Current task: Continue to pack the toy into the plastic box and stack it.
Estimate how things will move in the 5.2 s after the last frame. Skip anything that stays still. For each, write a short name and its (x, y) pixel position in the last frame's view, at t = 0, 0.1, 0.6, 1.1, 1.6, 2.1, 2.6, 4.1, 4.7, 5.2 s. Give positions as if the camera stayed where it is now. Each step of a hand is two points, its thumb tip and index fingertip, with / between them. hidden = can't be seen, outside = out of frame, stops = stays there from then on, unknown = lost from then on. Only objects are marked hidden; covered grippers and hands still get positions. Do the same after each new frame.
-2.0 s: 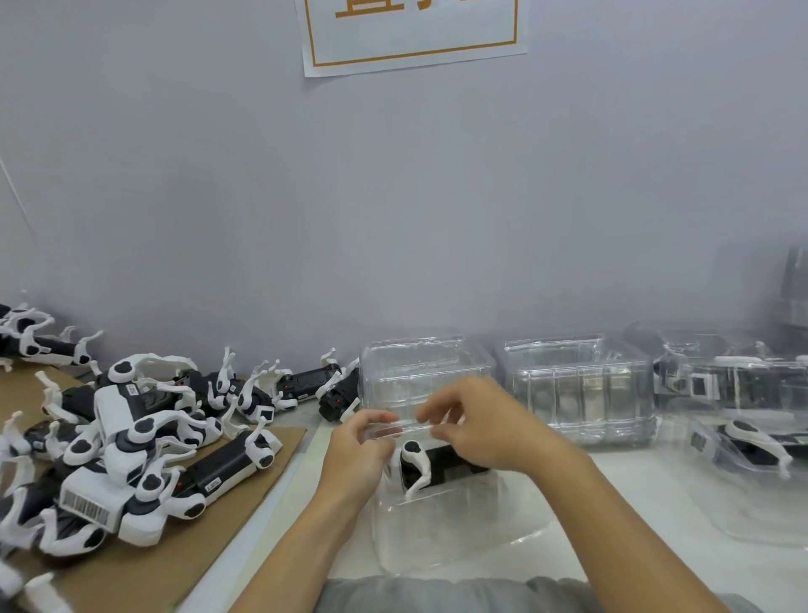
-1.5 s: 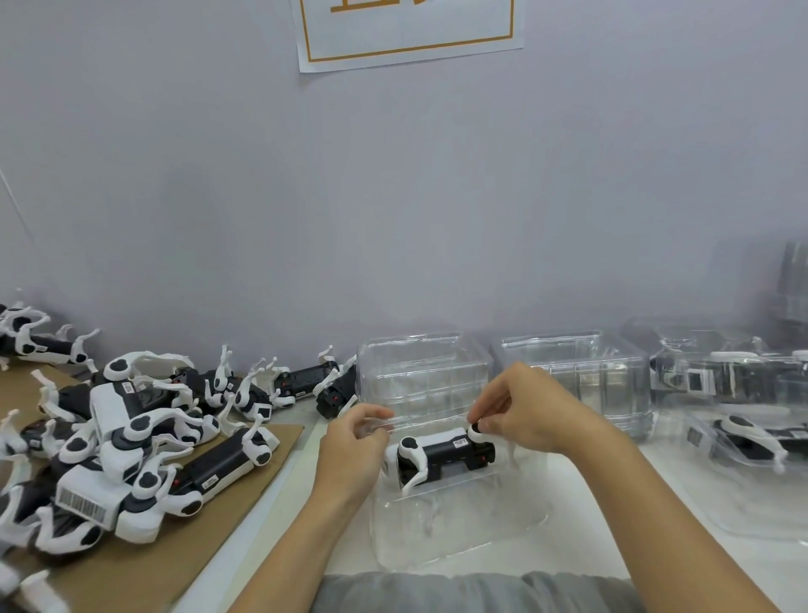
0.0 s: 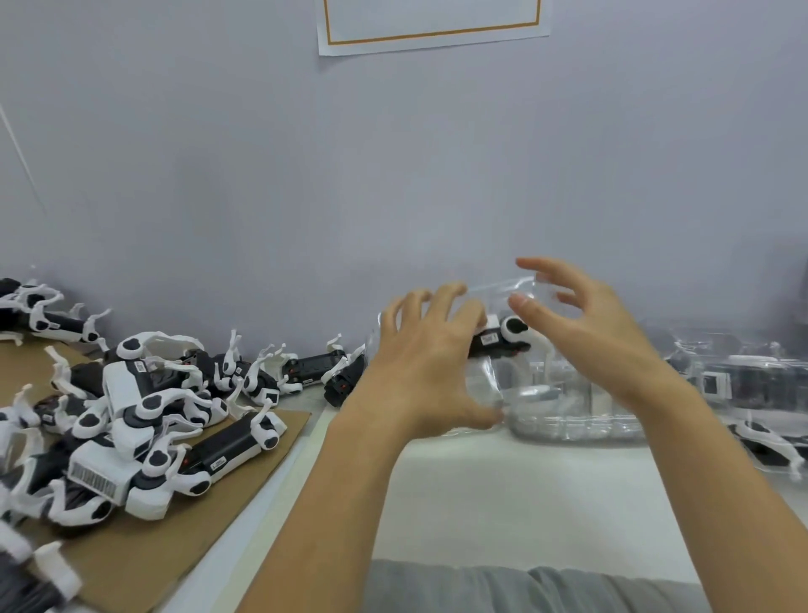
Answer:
black and white toy robot dog: (477, 341) (474, 318) (467, 292) (381, 270) (382, 269) (406, 294) (457, 331) hidden hidden (733, 308)
clear plastic tray: (477, 354) (476, 328) (469, 297) (358, 264) (365, 273) (422, 294) (467, 336) hidden hidden (745, 320)
left hand: (507, 411)/(484, 326) (501, 391)/(480, 299) (513, 356)/(465, 281) (331, 258)/(374, 270) (314, 274)/(375, 288) (427, 278)/(401, 279) (514, 392)/(475, 314) unknown
right hand: (513, 294)/(513, 259) (509, 290)/(519, 237) (547, 236)/(549, 201) (486, 279)/(473, 274) (427, 304)/(430, 291) (496, 298)/(477, 293) (510, 289)/(507, 306) (683, 158)/(688, 111) unknown

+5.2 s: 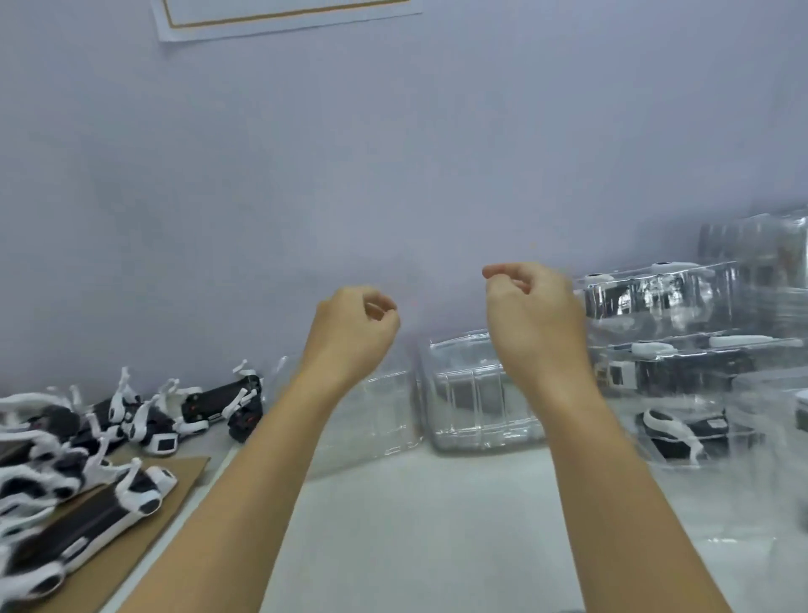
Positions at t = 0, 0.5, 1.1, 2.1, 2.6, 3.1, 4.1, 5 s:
clear plastic tray: hidden (342, 391) (270, 331) (129, 289) (176, 311) (256, 421) (351, 525) (382, 529)
clear plastic tray: hidden hidden (337, 397) (312, 366) (301, 384) (266, 408) stops
black and white toy robot dog: (245, 415) (245, 415) (245, 415) (245, 415) (245, 415) (245, 415) (251, 403) (216, 421)
left hand: (389, 310)/(398, 312) (334, 392)/(342, 386) (249, 326)/(244, 325) (96, 271)/(85, 270) (154, 282)/(148, 280) (230, 435)/(231, 414) (242, 426)/(244, 408) (155, 402)/(164, 388)
right hand: (498, 279)/(479, 265) (394, 403)/(387, 423) (364, 432)/(366, 416) (396, 350)/(389, 349) (380, 385)/(368, 416) (392, 359)/(379, 404) (416, 442)/(413, 441) (416, 454)/(417, 417)

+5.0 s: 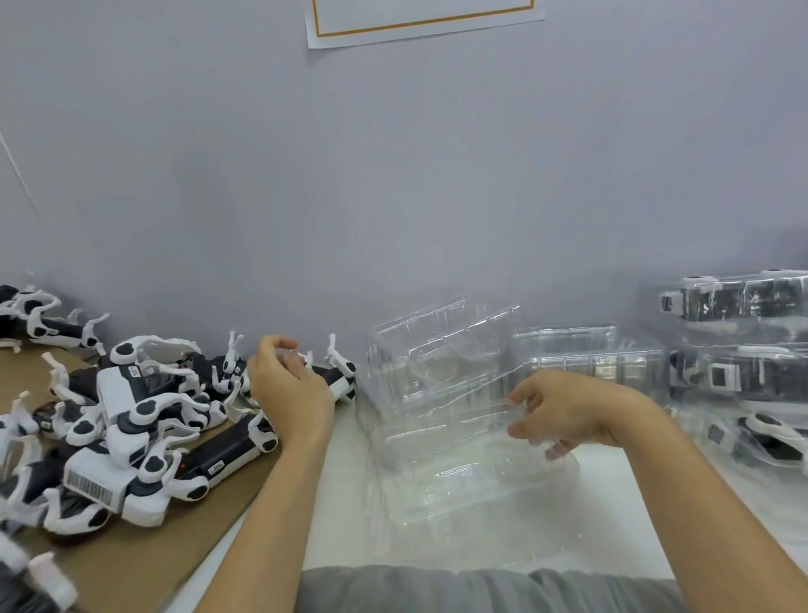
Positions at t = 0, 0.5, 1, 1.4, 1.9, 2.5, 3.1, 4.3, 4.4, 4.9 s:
clear plastic tray: (473, 493) (477, 494) (477, 494) (477, 494) (477, 494) (485, 500) (487, 498) (467, 478) stops
black and white toy robot dog: (323, 380) (288, 302) (509, 264) (570, 286) (539, 304) (490, 352) (479, 434) (455, 426) stops
left hand: (283, 355)/(292, 343) (242, 292)/(257, 274) (486, 278)/(495, 268) (448, 406)/(432, 326) (417, 391)/(346, 364) (408, 442)/(394, 451) (399, 421)/(410, 433) (415, 392)/(420, 417) stops
right hand: (509, 429)/(504, 398) (491, 359)/(488, 380) (488, 250)/(455, 270) (565, 271)/(553, 283) (527, 290)/(523, 296) (496, 375)/(473, 348) (470, 447)/(453, 415) (445, 439)/(427, 416) stops

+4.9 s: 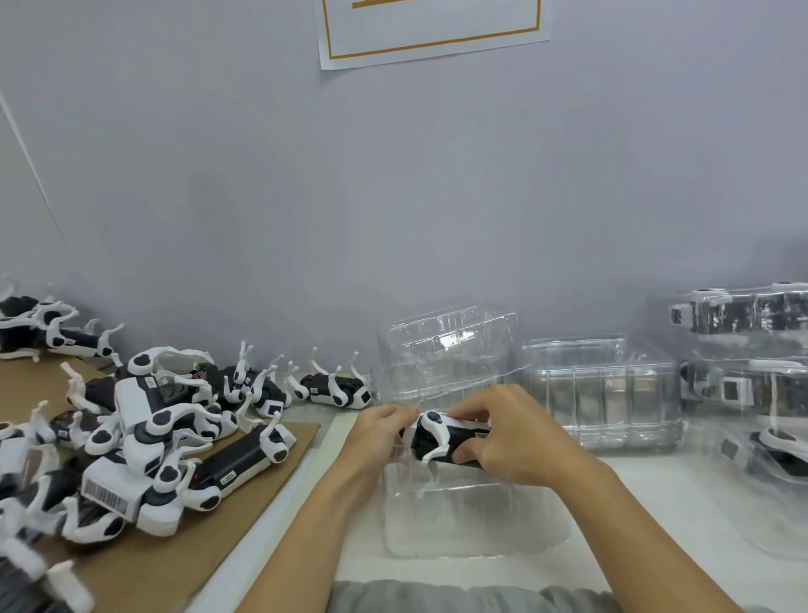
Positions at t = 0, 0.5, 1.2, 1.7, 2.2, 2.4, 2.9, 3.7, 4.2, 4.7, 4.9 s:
clear plastic tray: (475, 493) (478, 495) (477, 494) (470, 497) (475, 496) (462, 494) (471, 499) (467, 497) (465, 494) (460, 500) (459, 500)
black and white toy robot dog: (460, 441) (465, 452) (467, 458) (453, 462) (469, 463) (459, 462) (464, 469) (473, 466) (460, 463) stops
left hand: (423, 408)/(430, 424) (422, 427)/(428, 424) (415, 447)/(425, 427) (416, 447)/(428, 429) (408, 446)/(421, 427) (407, 432)/(407, 428) (507, 436)/(504, 427) (515, 445)/(495, 432) (472, 436)/(470, 412) (462, 446)/(468, 436) (464, 445)/(468, 439)
right hand: (453, 454)/(435, 431) (458, 463)/(450, 437) (458, 458)/(450, 439) (421, 472)/(410, 434) (453, 428)/(436, 409) (502, 417)/(504, 410) (514, 436)/(528, 426) (509, 429)/(518, 431) (507, 431)/(519, 433) (504, 436)/(508, 429) (467, 448)/(465, 432)

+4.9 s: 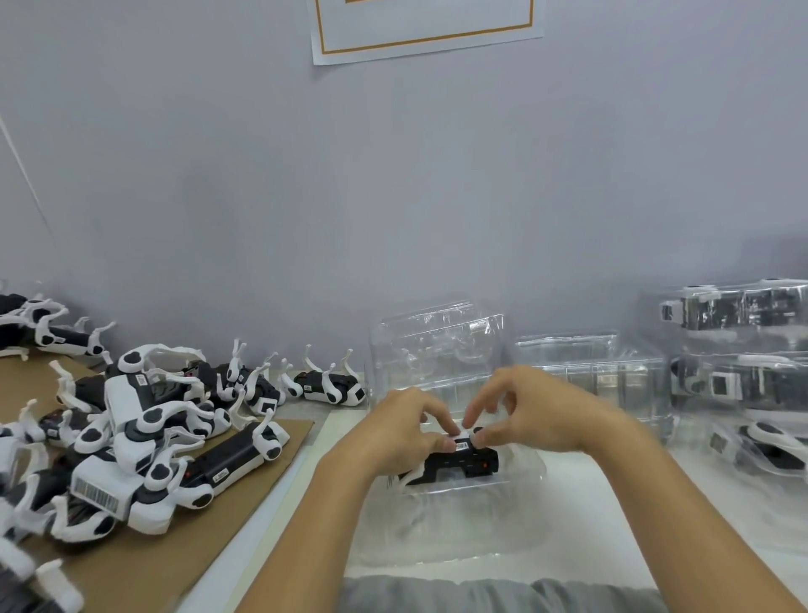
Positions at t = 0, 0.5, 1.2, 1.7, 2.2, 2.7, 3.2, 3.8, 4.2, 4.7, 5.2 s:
clear plastic tray: (452, 495) (448, 499) (451, 494) (452, 495) (472, 499) (496, 432) (449, 317) (461, 297) (373, 248) (356, 269) (375, 270)
black and white toy robot dog: (452, 460) (436, 466) (449, 458) (449, 461) (470, 463) (486, 417) (454, 304) (443, 299) (394, 248) (368, 271) (390, 276)
left hand: (457, 441)/(461, 435) (417, 396)/(443, 407) (433, 407)/(450, 408) (471, 440)/(450, 443) (489, 531)/(472, 437) (506, 462)/(488, 393) (472, 390)/(455, 301) (482, 350)/(446, 288) (322, 252)/(389, 265) (295, 277)/(373, 274) (323, 275)/(395, 284)
right hand: (460, 443)/(458, 427) (425, 456)/(417, 446) (460, 434)/(461, 426) (458, 434)/(463, 428) (464, 392)/(466, 402) (517, 325)/(507, 335) (500, 301)/(517, 238) (575, 243)/(538, 235) (487, 284)/(478, 268) (413, 322)/(408, 300) (409, 321)/(403, 311)

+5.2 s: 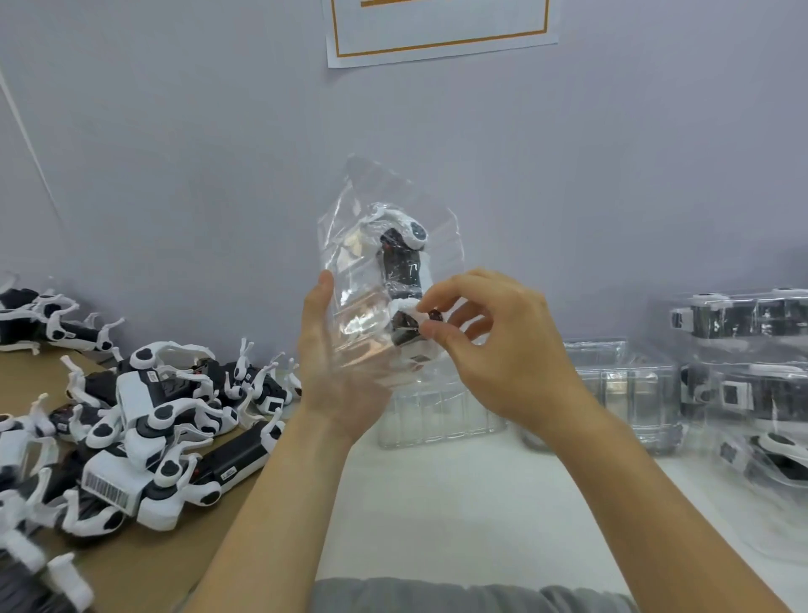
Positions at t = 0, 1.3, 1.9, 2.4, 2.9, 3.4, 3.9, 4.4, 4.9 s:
clear plastic tray: (389, 272) (425, 310) (377, 318) (418, 319) (460, 296) (518, 301) (503, 283) (507, 336) (601, 501)
black and white toy robot dog: (403, 278) (440, 311) (389, 326) (432, 318) (433, 296) (497, 297) (496, 275) (498, 337) (595, 473)
left hand: (337, 276)/(407, 287) (366, 300)/(415, 309) unknown
right hand: (422, 324)/(417, 314) (469, 280)/(475, 255) (397, 294)/(393, 265) (456, 288)/(473, 273) (537, 242)/(505, 255) (542, 263)/(551, 269) (542, 266)/(542, 283) (589, 275)/(581, 306) (592, 299)/(600, 312)

